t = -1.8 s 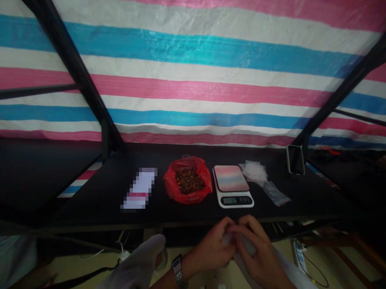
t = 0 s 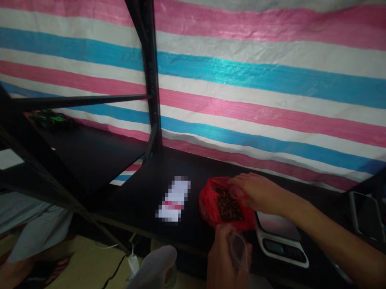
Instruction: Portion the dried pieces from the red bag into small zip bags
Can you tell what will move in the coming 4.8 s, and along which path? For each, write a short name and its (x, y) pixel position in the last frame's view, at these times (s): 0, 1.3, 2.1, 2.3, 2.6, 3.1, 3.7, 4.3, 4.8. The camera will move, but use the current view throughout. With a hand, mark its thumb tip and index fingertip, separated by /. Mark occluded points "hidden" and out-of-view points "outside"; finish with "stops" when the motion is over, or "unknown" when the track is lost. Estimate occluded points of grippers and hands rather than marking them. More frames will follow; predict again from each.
small clear zip bag: (238, 250) (228, 209) (228, 206) (227, 206) (223, 205) (213, 219) (208, 215) (212, 211) (226, 201)
small clear plastic scoop cup: (233, 191) (233, 192) (232, 200) (235, 199) (235, 191) (233, 200) (221, 200) (226, 200) (234, 192)
left hand: (246, 243)/(238, 233) (233, 202)/(230, 198) (232, 203)/(228, 190) (233, 204)/(227, 188) (229, 201)/(225, 191) (212, 214)/(215, 205) (211, 212)/(215, 212) (216, 201)/(210, 192) (231, 194)/(224, 184)
right hand: (240, 190)/(228, 186) (235, 198)/(232, 186) (244, 205)/(220, 194) (241, 202)/(222, 190) (237, 195)/(228, 179) (242, 205)/(228, 192) (222, 200)/(217, 194) (228, 196)/(223, 196) (241, 189)/(235, 186)

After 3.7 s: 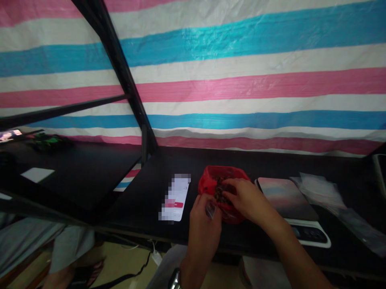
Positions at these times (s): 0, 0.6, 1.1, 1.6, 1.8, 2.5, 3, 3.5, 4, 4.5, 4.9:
small clear zip bag: (210, 210) (211, 208) (228, 193) (226, 192) (231, 192) (223, 194) (226, 194) (227, 189) (216, 198) (206, 196) (211, 196)
small clear plastic scoop cup: (224, 191) (229, 191) (235, 181) (235, 185) (238, 182) (229, 184) (235, 181) (240, 175) (245, 184) (223, 184) (224, 189)
left hand: (213, 206)/(217, 206) (215, 196)/(207, 187) (232, 184)/(223, 174) (233, 189)/(223, 176) (246, 195)/(228, 174) (234, 190)/(220, 176) (236, 191)/(231, 177) (234, 181)/(232, 178) (217, 196)/(214, 197) (209, 183)/(207, 188) (217, 189)/(211, 185)
right hand: (224, 191)/(219, 186) (229, 187)/(223, 187) (239, 178)/(234, 175) (233, 190)/(229, 186) (237, 188)/(231, 182) (237, 190)/(226, 180) (240, 188)/(233, 181) (240, 174)/(242, 170) (246, 187)/(241, 182) (225, 184)/(221, 181) (224, 185)/(220, 185)

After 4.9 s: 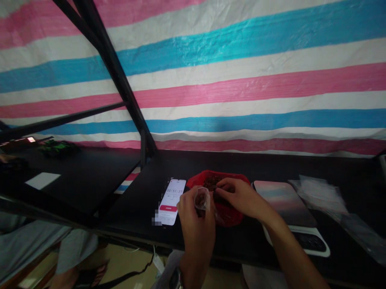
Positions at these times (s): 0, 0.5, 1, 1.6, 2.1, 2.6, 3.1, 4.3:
small clear zip bag: (202, 201) (222, 191) (220, 192) (220, 192) (220, 189) (220, 187) (223, 185) (191, 196)
small clear plastic scoop cup: (218, 193) (226, 178) (228, 182) (229, 182) (225, 181) (224, 176) (226, 174) (213, 186)
left hand: (208, 193)/(202, 189) (224, 184)/(220, 179) (228, 191)/(220, 180) (226, 192)/(221, 175) (234, 193)/(222, 175) (229, 188)/(221, 175) (236, 189)/(219, 170) (192, 183)/(191, 183)
right hand: (217, 188)/(214, 188) (230, 176)/(227, 175) (228, 189)/(223, 182) (227, 185)/(224, 180) (225, 189)/(219, 180) (228, 182)/(220, 177) (229, 180)/(223, 170) (213, 189)/(207, 187)

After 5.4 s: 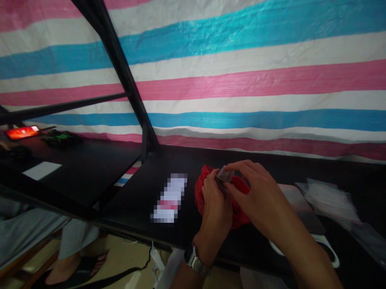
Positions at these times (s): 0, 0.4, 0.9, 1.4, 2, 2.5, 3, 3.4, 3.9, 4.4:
small clear zip bag: (221, 185) (218, 183) (211, 185) (217, 185) (224, 190) (228, 202) (226, 204) (228, 206) (221, 196) (222, 192)
small clear plastic scoop cup: (226, 174) (224, 168) (229, 184) hidden hidden hidden hidden hidden hidden hidden
left hand: (227, 188)/(218, 171) (225, 185)/(214, 168) (222, 188)/(209, 170) (223, 194)/(208, 167) (214, 181)/(219, 171) unknown
right hand: (229, 183)/(222, 172) (227, 174)/(224, 162) (227, 185)/(223, 183) (230, 182)/(225, 182) (230, 176)/(228, 170) (231, 184)/(229, 178) (228, 187)/(225, 181) (230, 188)/(227, 182) (231, 186)/(229, 177) (235, 183)/(234, 171)

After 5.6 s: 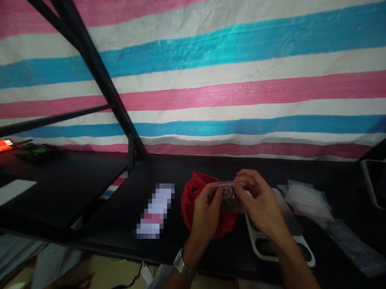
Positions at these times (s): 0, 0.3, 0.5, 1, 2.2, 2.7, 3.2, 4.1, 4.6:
small clear zip bag: (232, 197) (226, 198) (229, 198) (240, 204) (271, 208) (271, 208) (271, 208) (217, 201) (215, 197)
left hand: (224, 186)/(226, 186) (221, 186)/(223, 188) (223, 185)/(225, 188) (230, 192)/(235, 195) outside outside outside (224, 204)/(220, 214) (215, 205)/(219, 216)
right hand: (233, 181)/(236, 175) (226, 184)/(230, 176) (227, 185)/(231, 175) (234, 188)/(239, 179) (315, 180)/(312, 179) (305, 180)/(302, 179) (278, 190)/(273, 192) (221, 208)/(216, 203) (212, 215)/(213, 200)

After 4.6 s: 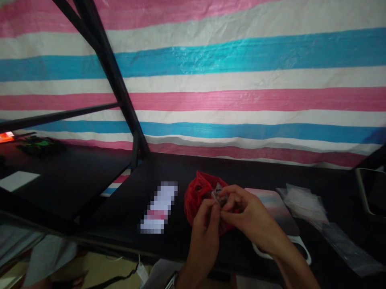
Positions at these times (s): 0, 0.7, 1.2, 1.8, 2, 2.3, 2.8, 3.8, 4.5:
small clear zip bag: (218, 197) (216, 205) (220, 198) (213, 198) (213, 198) (216, 197) (214, 193) (218, 194) (228, 198)
left hand: (220, 202)/(222, 214) (207, 204)/(213, 214) (211, 202)/(210, 206) (202, 221)/(192, 198) (198, 222)/(192, 195) (195, 214)/(198, 202) (193, 203)/(194, 202) (222, 210)/(222, 211) (216, 199)/(224, 189)
right hand: (217, 212)/(218, 198) (220, 208)/(217, 198) (220, 204)/(217, 200) (212, 193)/(210, 195) (213, 191)/(212, 192) (214, 190)/(213, 189) (212, 195)/(213, 187) (221, 194)/(219, 190) (233, 190)/(231, 189)

